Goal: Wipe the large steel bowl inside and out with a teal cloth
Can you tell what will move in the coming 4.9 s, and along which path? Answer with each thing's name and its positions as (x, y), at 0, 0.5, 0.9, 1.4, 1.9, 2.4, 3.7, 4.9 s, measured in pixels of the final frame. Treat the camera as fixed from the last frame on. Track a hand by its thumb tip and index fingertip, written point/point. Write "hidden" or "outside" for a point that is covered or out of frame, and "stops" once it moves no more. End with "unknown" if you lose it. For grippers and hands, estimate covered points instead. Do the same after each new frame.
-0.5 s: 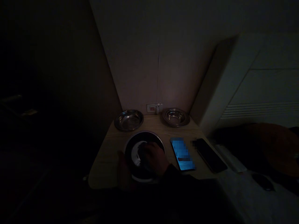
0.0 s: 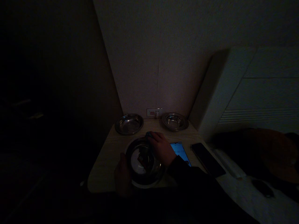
large steel bowl: (145, 162) (140, 161) (140, 154) (147, 153) (137, 154) (133, 151) (109, 161) hidden
teal cloth: (149, 138) (152, 153) (135, 172) (131, 150) (136, 146) (126, 176) (147, 150) (143, 151)
left hand: (124, 153)/(131, 156) (120, 150)/(128, 153) (120, 147)/(129, 154) (121, 149)/(131, 153) (115, 147)/(125, 151) (105, 151)/(118, 148) (83, 158)/(94, 157) unknown
right hand: (147, 144)/(142, 138) (152, 157)/(145, 153) (142, 170)/(134, 167) (134, 154)/(127, 147) (140, 153)/(136, 150) (129, 177)/(120, 170) (150, 146)/(147, 141) (141, 145)/(138, 141)

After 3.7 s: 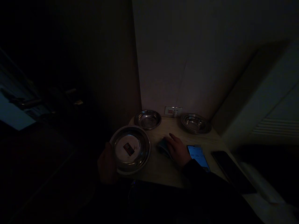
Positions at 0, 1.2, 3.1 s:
large steel bowl: (130, 150) hidden (185, 130)
teal cloth: (164, 147) (161, 147) (151, 141)
right hand: (167, 144)/(164, 138) (160, 141)/(156, 137) (214, 121)/(202, 124)

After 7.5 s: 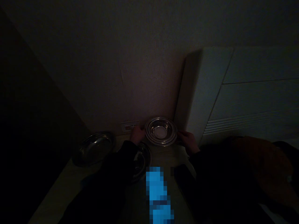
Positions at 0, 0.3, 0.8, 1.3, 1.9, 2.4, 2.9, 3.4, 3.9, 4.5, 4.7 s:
stack of small steel bowls: (161, 131) (158, 131) (141, 140) (133, 152) (133, 159) stops
left hand: (147, 129)/(149, 130) (142, 129)/(145, 130) (123, 140)/(125, 140) (113, 154)/(114, 155) (113, 162)/(112, 165) (115, 161)/(113, 166) (113, 164)/(114, 167) (114, 164)/(116, 165) (115, 163)/(116, 162) (115, 161)/(116, 161) (114, 160)/(115, 162)
right hand: (175, 131)/(174, 130) (174, 129)/(173, 130) (160, 138)/(158, 139) (152, 147)/(151, 152) (149, 156)/(150, 153) unknown

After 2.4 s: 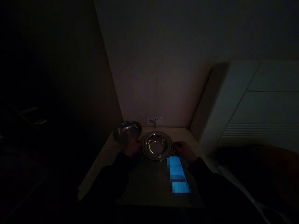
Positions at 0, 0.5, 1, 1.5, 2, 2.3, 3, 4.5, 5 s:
large steel bowl: (157, 150) (157, 150) (157, 150) (157, 150) (157, 150) (157, 150) (157, 150) (167, 143) (172, 138)
stack of small steel bowls: (157, 146) (157, 146) (157, 146) (157, 146) (157, 145) (157, 146) (157, 145) (168, 138) (173, 134)
left hand: (143, 143)/(142, 146) (142, 145)/(143, 146) (142, 144)/(144, 145) (143, 144)/(144, 144) (144, 143)/(145, 143) (143, 142)/(144, 143) (145, 142)/(144, 141) (155, 135)/(157, 135) (162, 131)/(163, 131)

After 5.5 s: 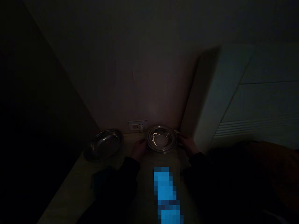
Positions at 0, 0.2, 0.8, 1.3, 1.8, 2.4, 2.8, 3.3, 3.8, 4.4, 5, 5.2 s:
teal cloth: (100, 180) (100, 180) (100, 180) (100, 180) (100, 180) (110, 181) (113, 195) (103, 209) (113, 188) (108, 184) (109, 214) (98, 197)
left hand: (149, 138)/(152, 139) (150, 138)/(152, 138) (150, 137)/(153, 138) (151, 138)/(153, 138) (145, 144)/(146, 149) (113, 173)/(109, 164) (111, 185)/(109, 175) (103, 193)/(103, 179) (108, 175)/(111, 169) (95, 175)/(100, 169) unknown
right hand: (176, 133)/(175, 133) (176, 133)/(175, 133) (177, 132)/(176, 131) (177, 133)/(176, 133) (187, 136)/(185, 141) (159, 165)/(157, 160) (130, 195)/(126, 184) (116, 193)/(116, 178) (127, 173)/(128, 167) (123, 176)/(130, 164) (124, 171)/(130, 159) (127, 171)/(131, 159)

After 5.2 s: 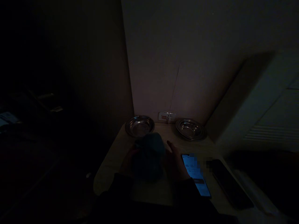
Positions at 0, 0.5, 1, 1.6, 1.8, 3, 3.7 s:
teal cloth: (148, 156) (152, 157) (149, 159) (148, 177) (154, 173) (154, 175) (156, 174)
left hand: (142, 148)/(144, 143) (138, 149)/(134, 139) (137, 145)/(137, 145) (144, 151)/(146, 142) (142, 154)/(144, 153) (148, 172)/(149, 157) (149, 161)/(146, 158)
right hand: (168, 144)/(165, 139) (170, 145)/(170, 136) (167, 149)/(166, 151) (155, 164)/(154, 163) (159, 157)/(158, 157) (164, 172)/(161, 154) (167, 162)/(165, 156)

